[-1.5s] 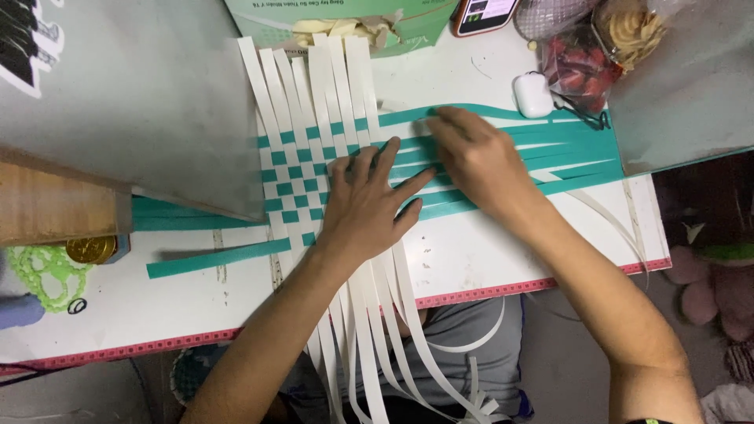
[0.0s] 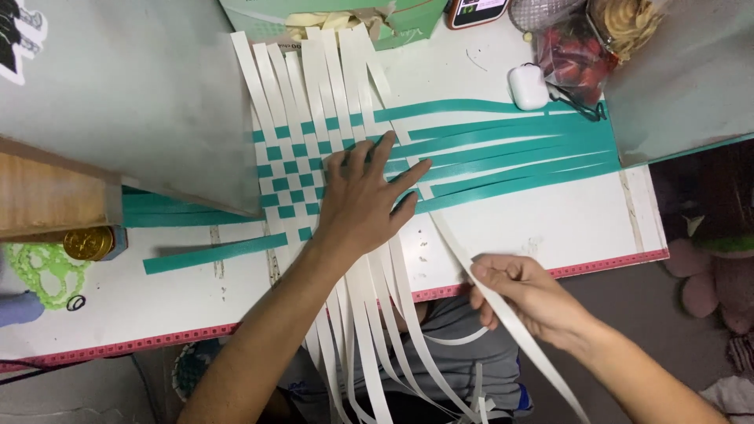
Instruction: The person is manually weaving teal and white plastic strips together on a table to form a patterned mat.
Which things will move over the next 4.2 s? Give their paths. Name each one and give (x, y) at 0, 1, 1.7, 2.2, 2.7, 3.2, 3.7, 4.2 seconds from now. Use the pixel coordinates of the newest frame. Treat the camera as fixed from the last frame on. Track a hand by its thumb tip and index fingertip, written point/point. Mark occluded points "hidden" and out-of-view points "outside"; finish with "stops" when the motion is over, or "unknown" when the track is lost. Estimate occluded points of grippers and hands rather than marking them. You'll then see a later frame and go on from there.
single white plastic strip: (459, 253) (467, 281) (466, 300) (466, 289) (488, 290) (425, 286) (407, 269) (409, 265)
left hand: (414, 196)/(429, 161) (416, 191)/(426, 165) (415, 191)/(427, 167) (420, 187)/(434, 160) (418, 189)/(432, 163) (414, 191)/(424, 157) (401, 189)/(401, 171) (402, 190)/(401, 168)
right hand: (475, 269)/(468, 286) (489, 360)/(464, 342) outside outside/(520, 403) (469, 278)/(457, 243) (420, 312)/(409, 255) (417, 177)/(406, 165) (398, 150)/(380, 129)

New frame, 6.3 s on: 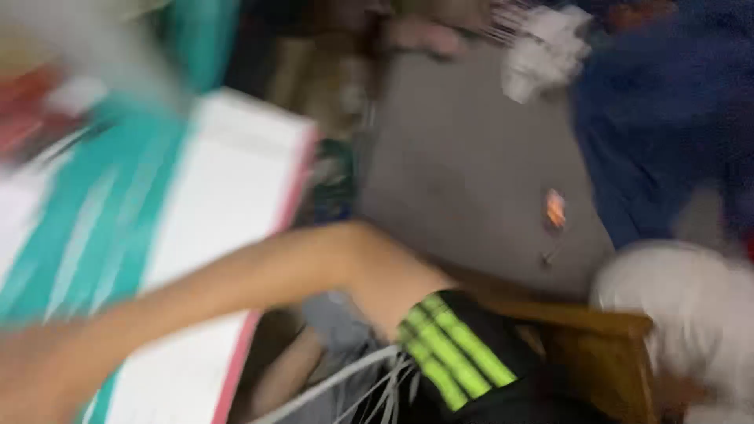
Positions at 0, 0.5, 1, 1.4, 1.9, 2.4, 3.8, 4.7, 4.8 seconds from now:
bunch of white plastic strips: (255, 353) (255, 353) (255, 353) (255, 353) (255, 353) (255, 353) (255, 353) (261, 333) (266, 332)

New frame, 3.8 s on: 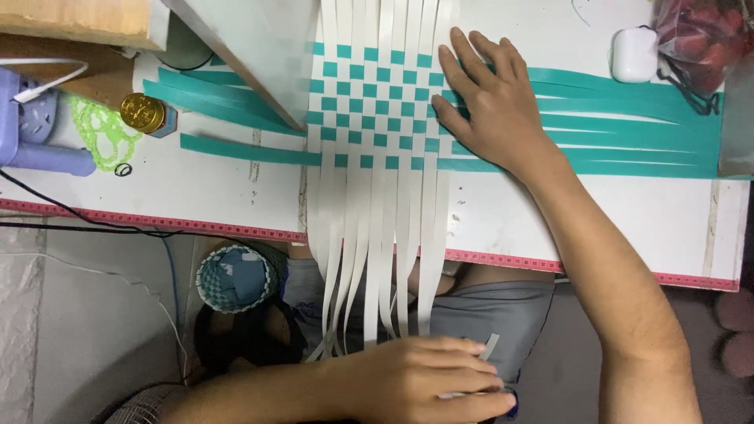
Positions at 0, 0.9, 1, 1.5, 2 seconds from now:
left hand: outside/(508, 403) (430, 309)/(431, 257) (431, 318)/(437, 272) (420, 348)/(419, 314) outside

